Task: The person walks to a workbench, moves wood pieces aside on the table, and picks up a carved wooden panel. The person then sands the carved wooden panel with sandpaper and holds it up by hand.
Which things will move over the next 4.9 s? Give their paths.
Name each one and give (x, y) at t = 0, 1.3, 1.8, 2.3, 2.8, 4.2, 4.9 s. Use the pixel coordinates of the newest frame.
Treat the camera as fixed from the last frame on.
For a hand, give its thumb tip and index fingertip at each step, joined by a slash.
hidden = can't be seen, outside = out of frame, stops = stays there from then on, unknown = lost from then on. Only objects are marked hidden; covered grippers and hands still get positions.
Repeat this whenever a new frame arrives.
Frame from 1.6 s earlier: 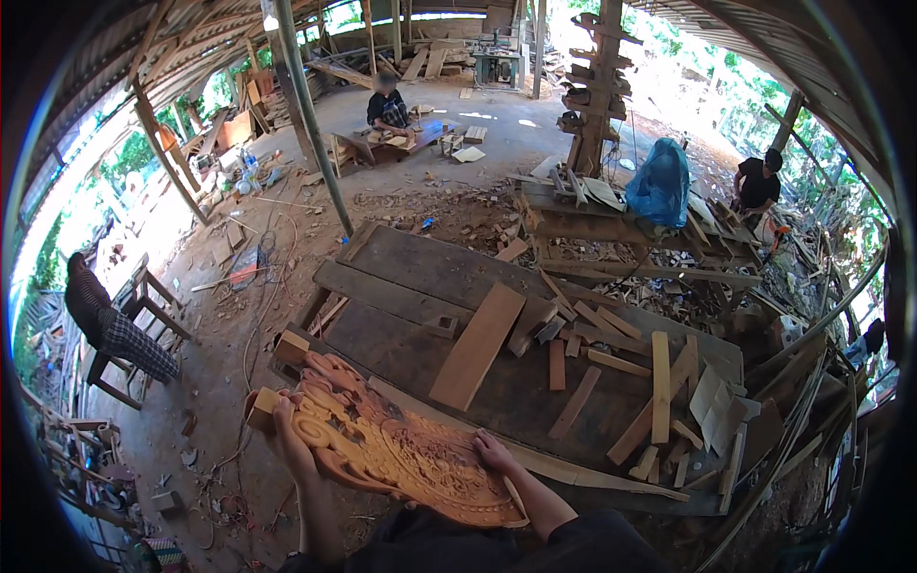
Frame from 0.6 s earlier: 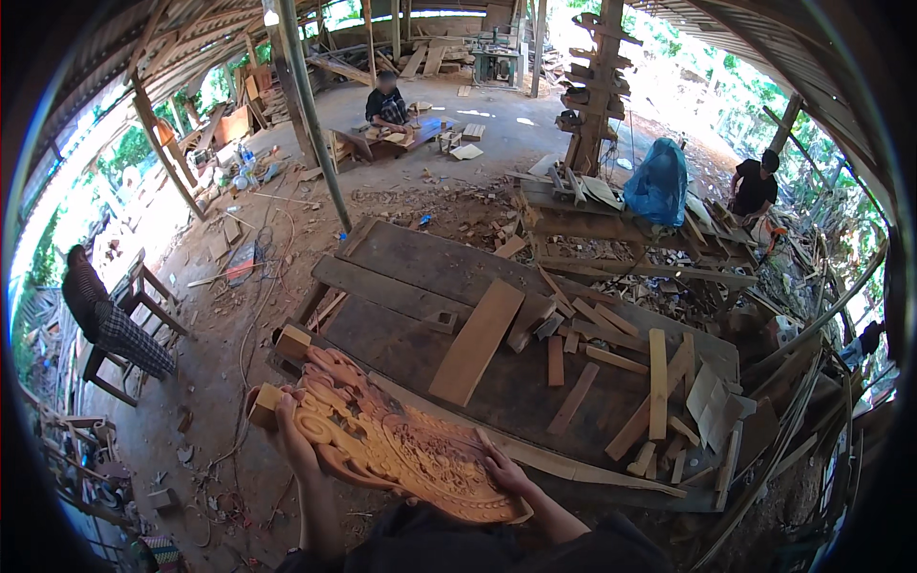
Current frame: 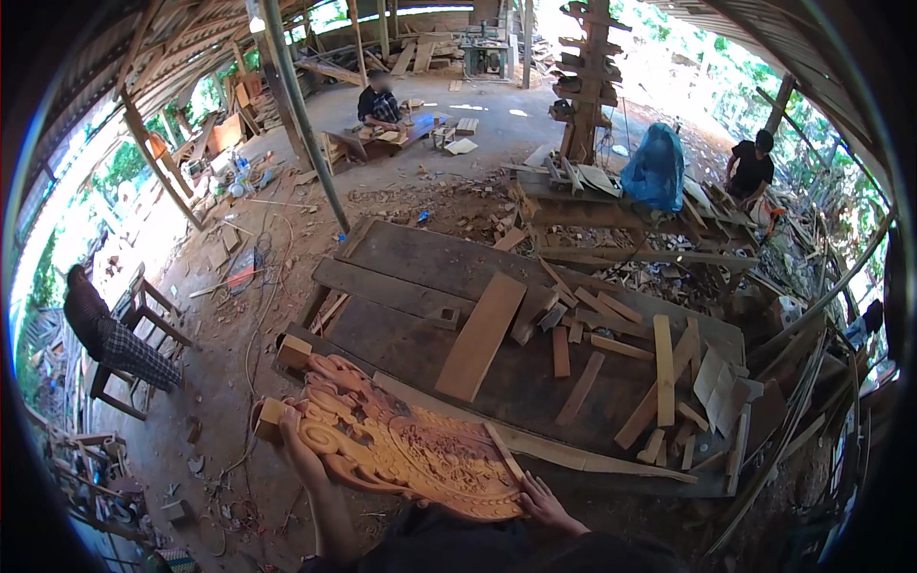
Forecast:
carved wooden panel: (398, 441) (403, 444) (417, 448) (441, 450) (451, 455) (427, 456) (428, 455)
left hand: (287, 412)/(287, 406) (288, 420)/(291, 412) (304, 423)/(291, 416) (356, 438)/(314, 434) (380, 452)/(334, 450) (343, 455)/(306, 448) (345, 446)/(303, 436)
right hand: (523, 496)/(526, 477) (533, 488)/(540, 474) (550, 474)/(552, 463) (549, 466)/(546, 457) (545, 466)/(541, 457) (484, 424)/(482, 421) (483, 424)/(479, 418)

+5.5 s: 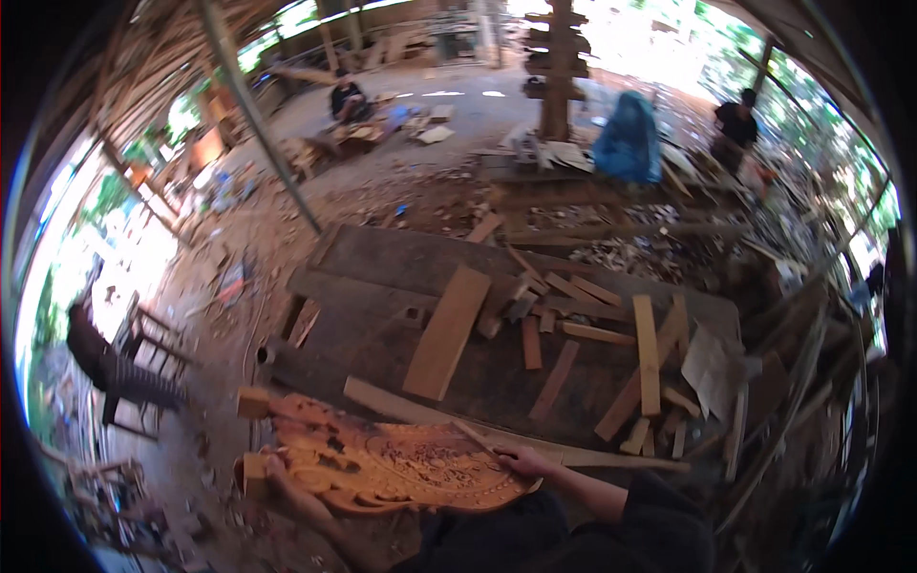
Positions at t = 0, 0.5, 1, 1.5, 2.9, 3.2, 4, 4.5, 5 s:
small piece of sandpaper: hidden hidden hidden hidden hidden hidden (512, 444) (471, 432) (459, 423)
left hand: (268, 458)/(250, 451) (267, 450)/(243, 446) (274, 458)/(245, 454) (278, 457)/(244, 452) (251, 446)/(253, 438) (253, 440)/(254, 429) (264, 454)/(241, 444) (269, 457)/(245, 449) (272, 459)/(245, 450)
right hand: (502, 457)/(496, 447) (544, 496)/(536, 482) (544, 481)/(541, 470) (524, 471)/(519, 462) (503, 463)/(494, 453) (470, 435)/(463, 428) (514, 446)/(507, 439) (475, 434)/(470, 426) (464, 425)/(456, 418)

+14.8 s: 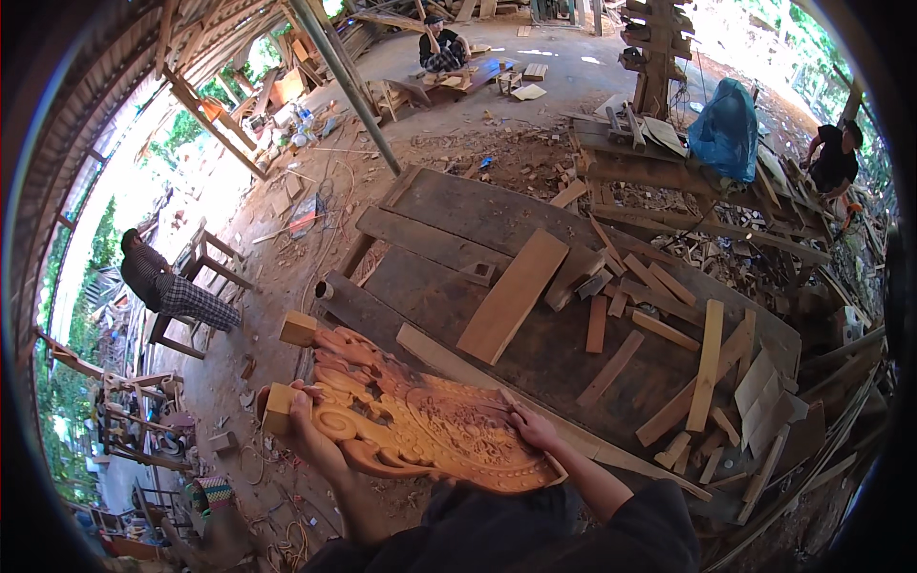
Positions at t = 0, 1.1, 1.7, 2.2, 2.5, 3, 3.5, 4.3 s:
left hand: (297, 396)/(272, 384) (297, 391)/(269, 378) (292, 390)/(270, 377) (291, 391)/(272, 380) (291, 394)/(272, 383) (289, 386)/(275, 372) (301, 366)/(302, 357) (298, 350)/(283, 336)
right hand: (512, 415)/(513, 404) (501, 398)/(508, 388) (517, 420)/(519, 406) (501, 394)/(507, 384) unknown

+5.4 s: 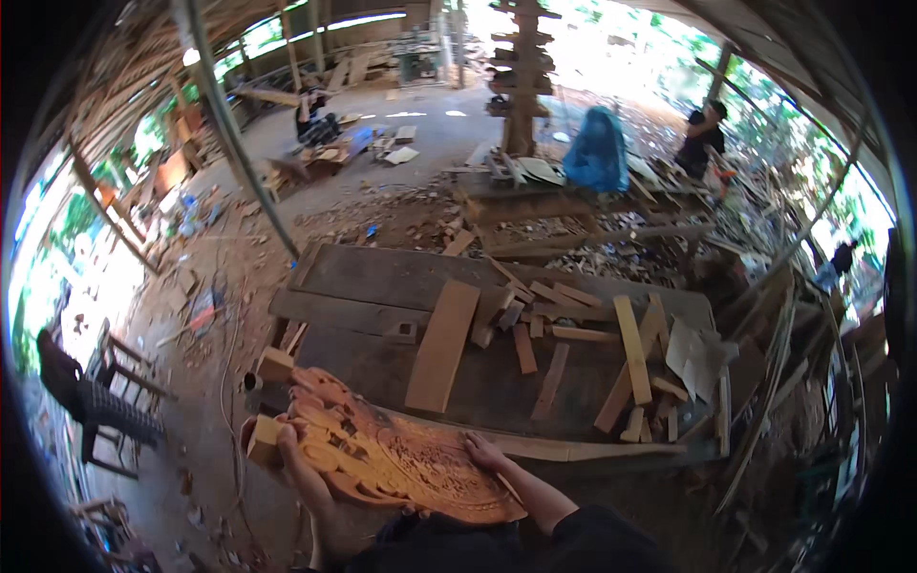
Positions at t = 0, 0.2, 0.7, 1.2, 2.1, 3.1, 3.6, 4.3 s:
left hand: (284, 427)/(259, 416) (282, 429)/(263, 418) (282, 428)/(268, 415) (278, 431)/(263, 418) (272, 422)/(272, 413) (277, 419)/(277, 411) (280, 415)/(281, 405) (281, 425)/(283, 415)
right hand: (466, 440)/(469, 431) (478, 461)/(478, 448) (471, 445)/(470, 436) (466, 439)/(468, 430) (462, 435)/(463, 429) (465, 438)/(467, 430) (504, 497)/(502, 483) (481, 458)/(480, 446)

